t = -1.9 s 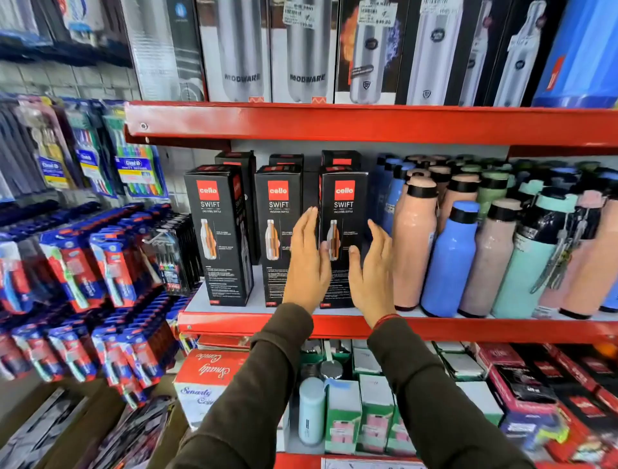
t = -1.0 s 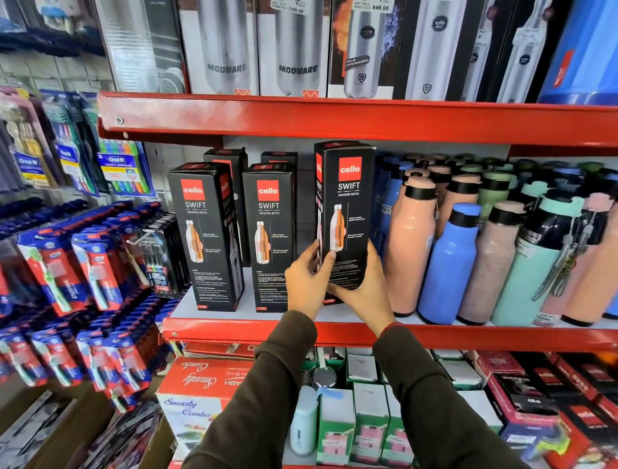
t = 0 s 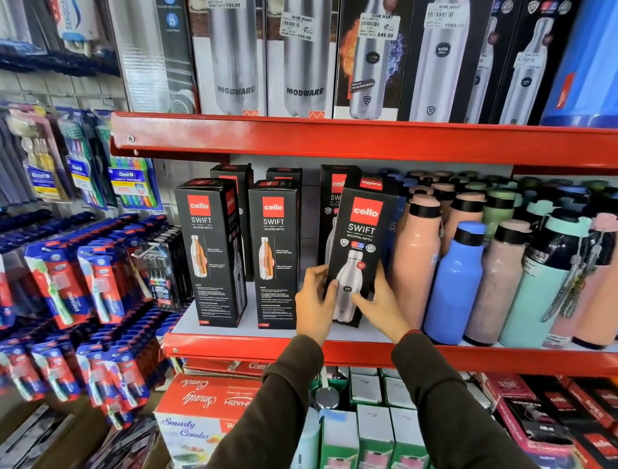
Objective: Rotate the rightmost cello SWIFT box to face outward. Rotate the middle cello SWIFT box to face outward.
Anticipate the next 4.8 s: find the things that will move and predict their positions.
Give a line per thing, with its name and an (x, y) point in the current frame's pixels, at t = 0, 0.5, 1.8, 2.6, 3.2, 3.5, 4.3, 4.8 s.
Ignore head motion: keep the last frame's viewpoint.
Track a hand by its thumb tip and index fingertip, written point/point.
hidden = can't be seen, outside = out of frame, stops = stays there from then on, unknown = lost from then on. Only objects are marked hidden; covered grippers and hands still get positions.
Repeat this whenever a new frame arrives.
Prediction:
black cello SWIFT bottle box: (357, 251) (344, 253) stops
black cello SWIFT bottle box: (275, 253) (275, 253) (275, 253) (269, 250) (275, 239) (276, 244) (272, 250) (276, 251)
left hand: (334, 283)/(328, 270) (326, 284)/(319, 273) (319, 288)/(312, 267) (258, 280)/(254, 272) (246, 270)/(251, 260) (248, 278)/(252, 265) (256, 287)/(249, 273) (257, 290)/(252, 275)
right hand: (352, 294)/(365, 254) (351, 295)/(356, 256) (356, 290)/(371, 267) (277, 303)/(293, 268) (253, 293)/(294, 254) (259, 299)/(295, 255) (286, 297)/(296, 255) (287, 300)/(298, 262)

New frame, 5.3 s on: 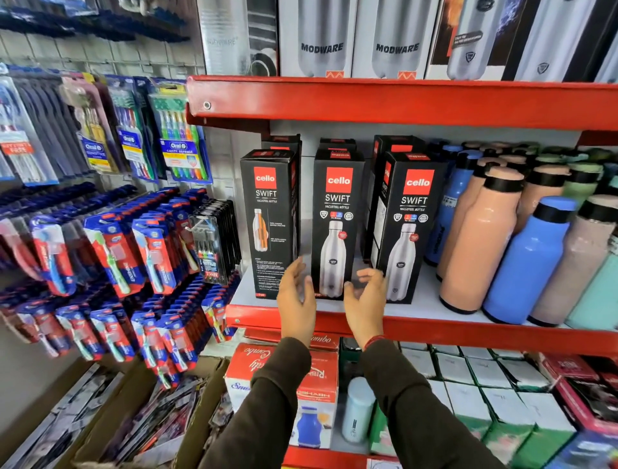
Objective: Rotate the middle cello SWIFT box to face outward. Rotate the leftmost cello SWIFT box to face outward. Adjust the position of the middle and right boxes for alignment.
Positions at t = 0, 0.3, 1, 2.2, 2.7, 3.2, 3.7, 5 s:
black cello SWIFT bottle box: (270, 223) (270, 223) (276, 217) (259, 223) (269, 223) (264, 229) (262, 230) (258, 230)
left hand: (308, 279)/(302, 260) (272, 272)/(261, 250) (253, 253)/(251, 242) (247, 259)/(243, 246) (250, 258)/(248, 245) (244, 270)/(243, 257) (239, 275)/(239, 262) (311, 258)/(305, 247)
right hand: (349, 284)/(357, 276) (309, 280)/(311, 258) (258, 280)/(282, 246) (277, 270)/(285, 233) (282, 266)/(290, 236) (279, 267)/(288, 243) (281, 275)/(286, 254) (346, 264)/(352, 248)

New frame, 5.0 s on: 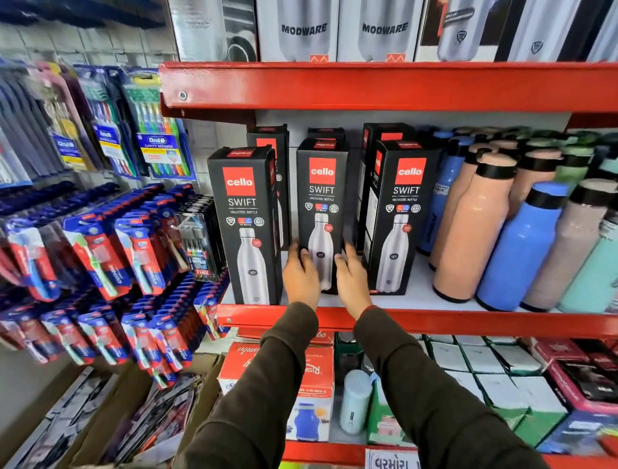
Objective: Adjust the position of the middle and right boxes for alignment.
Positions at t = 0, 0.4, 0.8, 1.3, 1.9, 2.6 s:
black cello SWIFT bottle box: (397, 219) (397, 219) (397, 219) (397, 219) (397, 219) (406, 229)
left hand: (302, 252)/(296, 241) (306, 261)/(297, 252) (306, 271)/(297, 258) (345, 276)/(339, 253) (381, 254)/(368, 236) (385, 275)/(373, 253)
right hand: (339, 257)/(344, 241) (345, 265)/(346, 247) (347, 274)/(349, 257) (393, 271)/(396, 254) (413, 256)/(417, 238) (425, 276)/(424, 255)

